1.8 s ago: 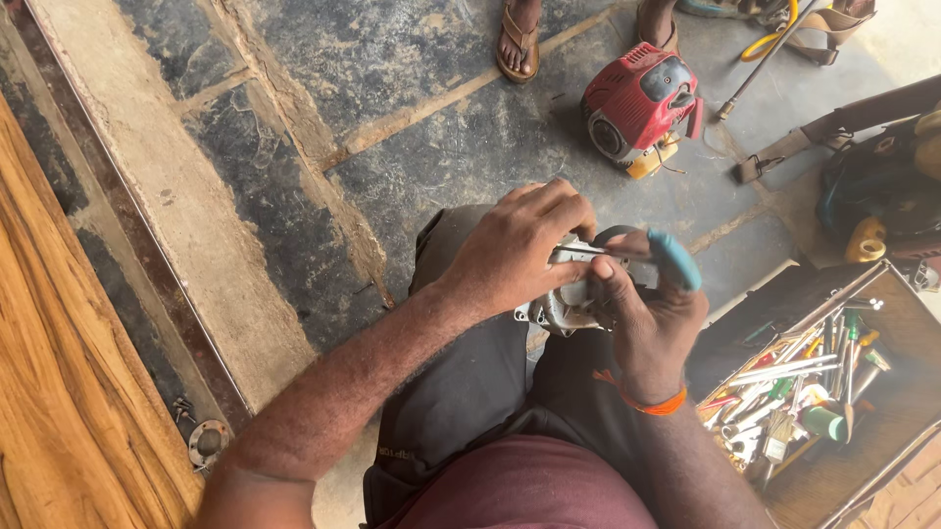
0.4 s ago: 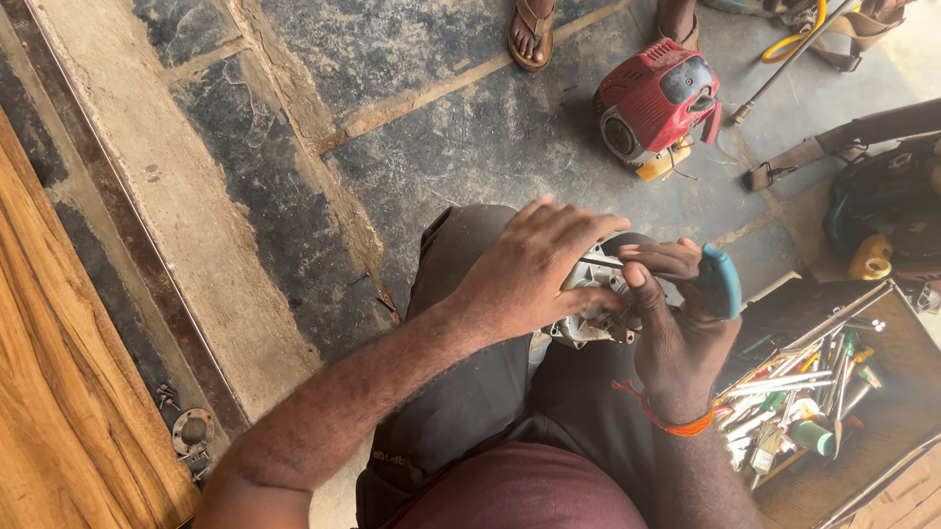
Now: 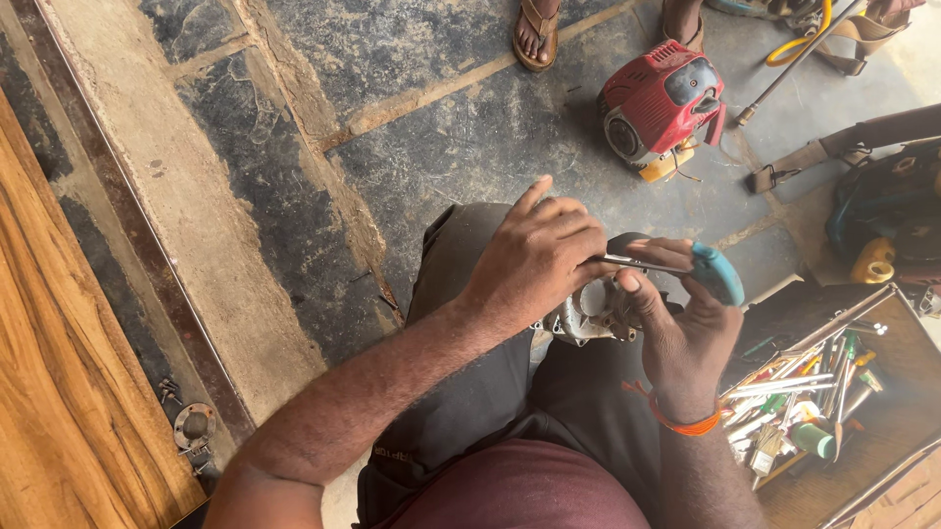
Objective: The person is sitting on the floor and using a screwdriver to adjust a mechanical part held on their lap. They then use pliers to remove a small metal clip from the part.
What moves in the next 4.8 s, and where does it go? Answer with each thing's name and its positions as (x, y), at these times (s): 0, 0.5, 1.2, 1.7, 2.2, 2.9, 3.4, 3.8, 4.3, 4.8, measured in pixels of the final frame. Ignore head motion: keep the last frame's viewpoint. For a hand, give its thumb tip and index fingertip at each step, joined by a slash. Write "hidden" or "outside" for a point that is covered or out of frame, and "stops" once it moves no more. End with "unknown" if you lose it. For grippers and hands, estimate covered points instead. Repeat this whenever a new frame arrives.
teal T-handle screwdriver: (684, 272) (694, 266) (689, 289) (699, 266) (690, 261) (689, 276) (692, 270) (761, 274) (721, 265) (720, 265)
left hand: (609, 273)/(601, 247) (597, 269)/(605, 249) (608, 275)/(601, 251) (608, 273)/(602, 257) (572, 267)/(588, 242) (578, 268)/(590, 250) (574, 263)/(591, 248) (580, 265)/(594, 250) (587, 273)/(576, 257) (574, 270)/(571, 255)
right hand: (616, 274)/(635, 246) (620, 272)/(636, 253) (616, 272)/(635, 251) (623, 281)/(652, 246) (638, 270)/(629, 246) (630, 267)/(634, 226) (638, 276)/(638, 233) (693, 267)/(688, 244) (676, 271)/(660, 254) (672, 271)/(657, 254)

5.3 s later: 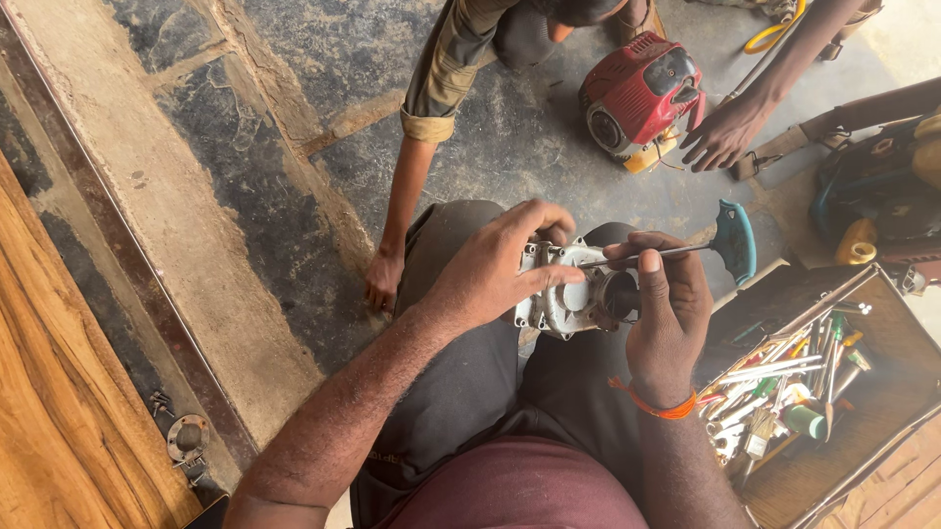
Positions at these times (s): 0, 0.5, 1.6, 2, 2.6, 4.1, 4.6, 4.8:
silver metal gearbox housing: (570, 291) (570, 293) (561, 292) (572, 291) (567, 291) (497, 269) (540, 282) (546, 286)
teal T-handle screwdriver: (698, 247) (695, 248) (543, 250) (563, 271) (553, 247) (715, 287) (741, 297) (730, 308)
left hand: (572, 278)/(562, 239) (560, 260)/(574, 243) (585, 314)/(525, 220) (590, 318)/(516, 228) (584, 317)/(521, 231) (458, 246)/(464, 232) (505, 252)/(502, 228) (518, 258)/(509, 232)
right hand: (653, 254)/(637, 241) (650, 259)/(634, 242) (559, 264)/(577, 250) (589, 268)/(586, 246) (565, 269)/(571, 246) (725, 306)/(721, 296) (723, 350)/(776, 259) (714, 326)/(764, 291)

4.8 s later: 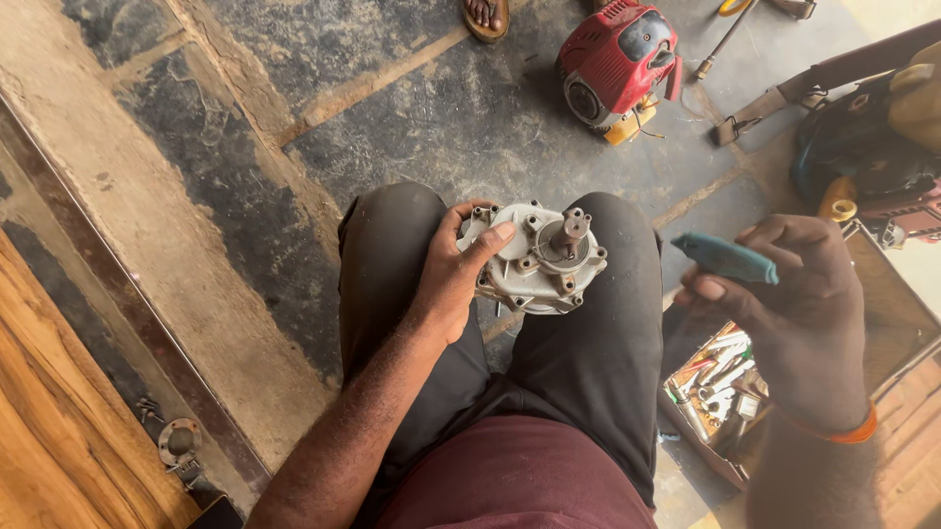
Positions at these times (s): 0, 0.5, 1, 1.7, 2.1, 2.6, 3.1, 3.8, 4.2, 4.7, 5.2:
silver metal gearbox housing: (535, 259) (542, 258) (545, 256) (549, 259) (557, 258) (558, 258) (561, 239) (558, 249) (557, 246) (558, 243) (567, 240)
teal T-handle screwdriver: (720, 264) (641, 267) (660, 262) (625, 279) (624, 279) (628, 292) (637, 274) (645, 270) (656, 241) (656, 245) (662, 251)
left hand: (505, 231)/(494, 207) (512, 232)/(495, 210) (517, 231)/(499, 210) (527, 234)/(506, 212) (530, 231)/(508, 213) (535, 224)/(524, 206) (539, 202)/(526, 187) (535, 211)/(524, 194) (534, 206)/(516, 192) (536, 202)/(519, 190) (544, 206)/(523, 192)
right hand: (706, 283)/(754, 244) (636, 267)/(654, 211) (666, 259)/(687, 204) (602, 238)/(668, 267) (624, 203)/(661, 242) (613, 259)/(640, 262) (630, 349)/(635, 255) (694, 277)/(652, 238) (690, 281)/(684, 243) (728, 237)/(728, 156) (730, 253)/(693, 209)

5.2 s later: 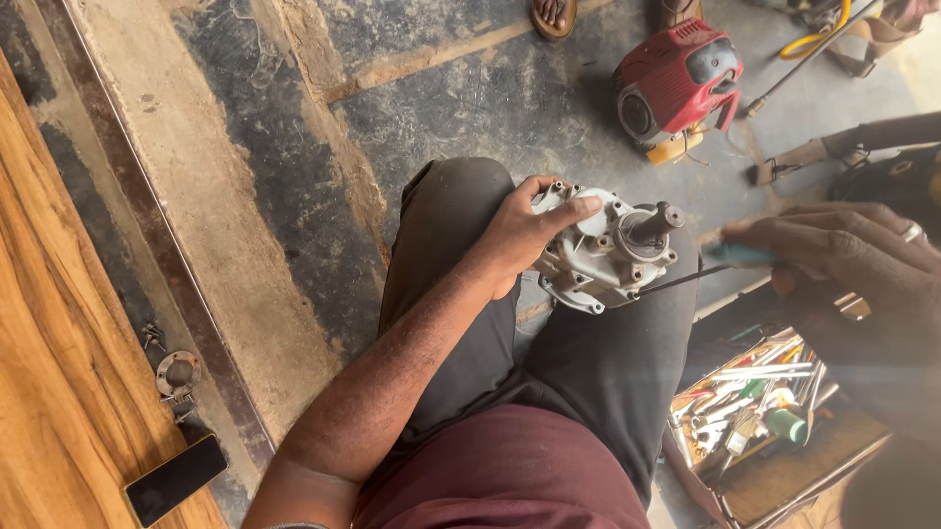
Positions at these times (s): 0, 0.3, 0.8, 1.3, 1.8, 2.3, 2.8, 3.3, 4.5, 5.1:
teal T-handle screwdriver: (706, 272) (713, 260) (709, 258) (706, 281) (716, 296) (706, 291) (704, 279) (710, 273) (710, 281) (697, 275)
right hand: (773, 286)/(748, 236) (759, 260)/(772, 196) (768, 259)/(780, 203) (737, 307)/(731, 239) (743, 311)/(738, 245) (728, 332)/(733, 272) (776, 284)/(751, 258) (764, 282)/(784, 212) (751, 281)/(794, 212) (737, 313)/(764, 255)

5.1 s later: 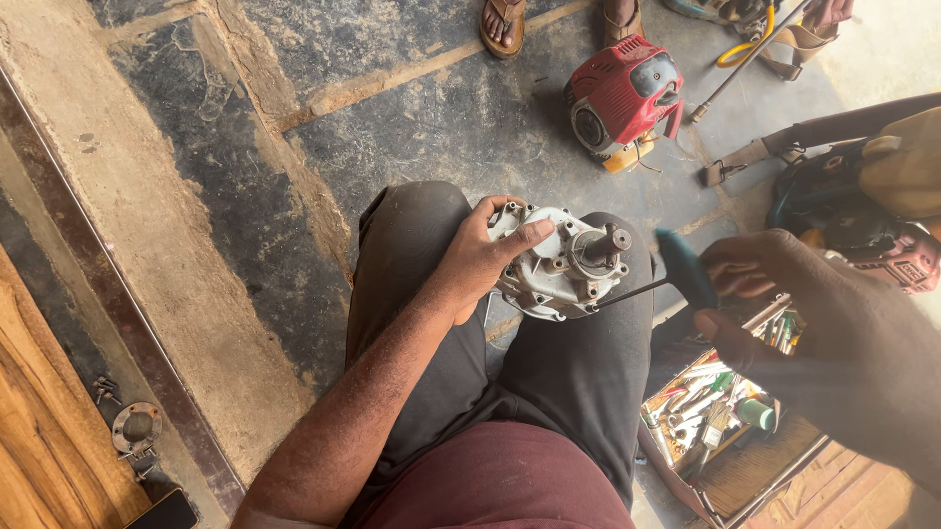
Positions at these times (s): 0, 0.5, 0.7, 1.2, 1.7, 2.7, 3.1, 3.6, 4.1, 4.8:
teal T-handle screwdriver: (659, 284) (665, 292) (656, 286) (666, 296) (667, 306) (670, 308) (673, 304) (674, 306) (663, 277) (662, 283)
right hand: (700, 318)/(719, 260) (696, 316)/(704, 248) (695, 321)/(693, 286) (709, 327)/(705, 255) (717, 302)/(704, 262) (721, 294)/(686, 270) (717, 302)/(711, 261) (715, 282)/(703, 255) (622, 316)/(649, 278) (612, 304)/(612, 287)

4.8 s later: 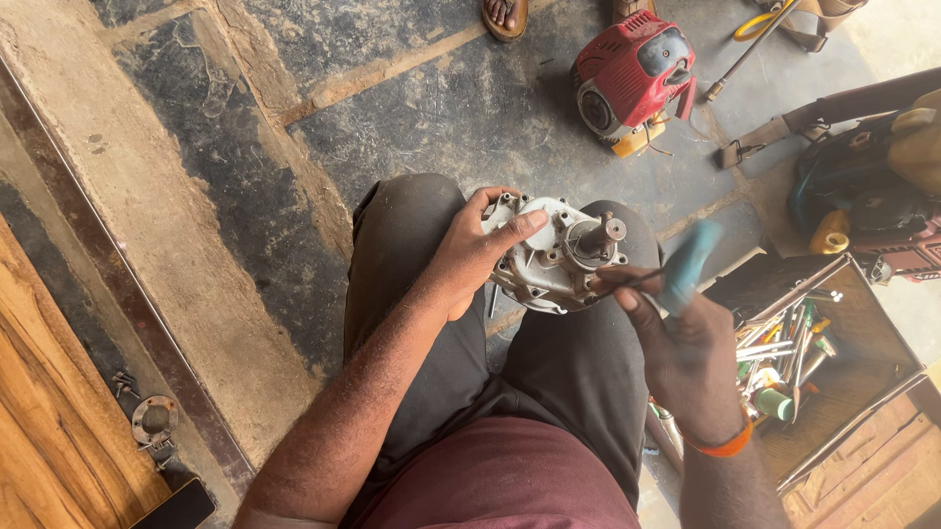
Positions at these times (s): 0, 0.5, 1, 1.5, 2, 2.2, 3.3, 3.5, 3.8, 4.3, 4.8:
silver metal gearbox housing: (551, 254) (551, 256) (551, 256) (550, 254) (548, 255) (531, 257) (490, 250) (489, 249) (491, 249) (496, 262) (525, 298)
teal T-handle screwdriver: (665, 273) (656, 294) (670, 271) (674, 274) (638, 292) (580, 296) (697, 260) (640, 308) (641, 315) (727, 283) (710, 345)
left hand: (537, 219)/(518, 198) (536, 221)/(518, 200) (537, 220)/(517, 199) (536, 219)/(519, 197) (532, 220)/(514, 199) (515, 224)/(501, 200) (467, 214)/(462, 193) (465, 212)/(459, 191) (469, 213)/(456, 191) (483, 235)/(472, 200) (516, 294)/(498, 233)
right hand: (613, 296)/(613, 278) (607, 319)/(612, 280) (604, 303)/(625, 276) (618, 298)/(624, 277) (597, 321)/(627, 295) (566, 310)/(591, 297) (670, 270)/(663, 269) (622, 305)/(624, 311) (633, 306)/(635, 314) (713, 287)/(710, 281) (725, 352)/(705, 347)

